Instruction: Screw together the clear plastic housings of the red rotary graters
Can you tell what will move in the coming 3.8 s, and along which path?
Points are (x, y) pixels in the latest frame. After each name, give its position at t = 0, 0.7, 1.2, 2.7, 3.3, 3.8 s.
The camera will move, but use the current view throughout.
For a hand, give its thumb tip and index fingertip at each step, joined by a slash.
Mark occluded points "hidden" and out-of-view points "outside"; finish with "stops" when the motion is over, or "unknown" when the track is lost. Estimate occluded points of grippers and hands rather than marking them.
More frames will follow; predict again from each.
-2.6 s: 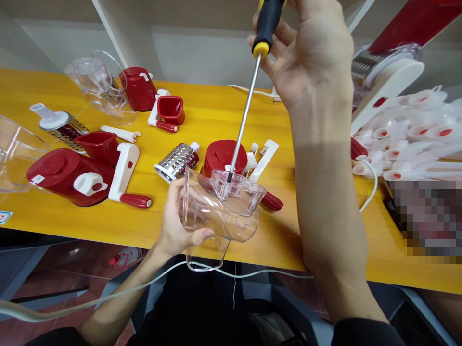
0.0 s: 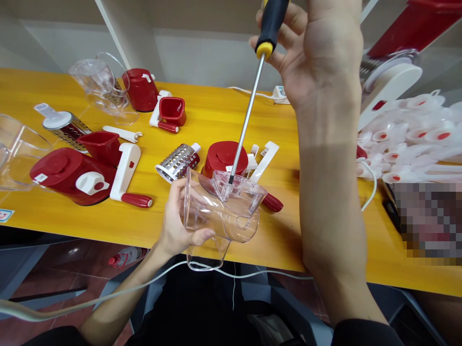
black and yellow screwdriver: (260, 69) (261, 74) (264, 77) (294, 45) outside outside
clear plastic grater housing: (222, 211) (221, 212) (220, 210) (217, 207) (219, 198) (220, 199)
left hand: (217, 237)/(197, 185) (216, 235)/(196, 185) (217, 231)/(196, 185) (218, 233)/(197, 188) (222, 226)/(193, 183) (223, 228)/(194, 184)
right hand: outside outside (283, 8)/outside outside unknown

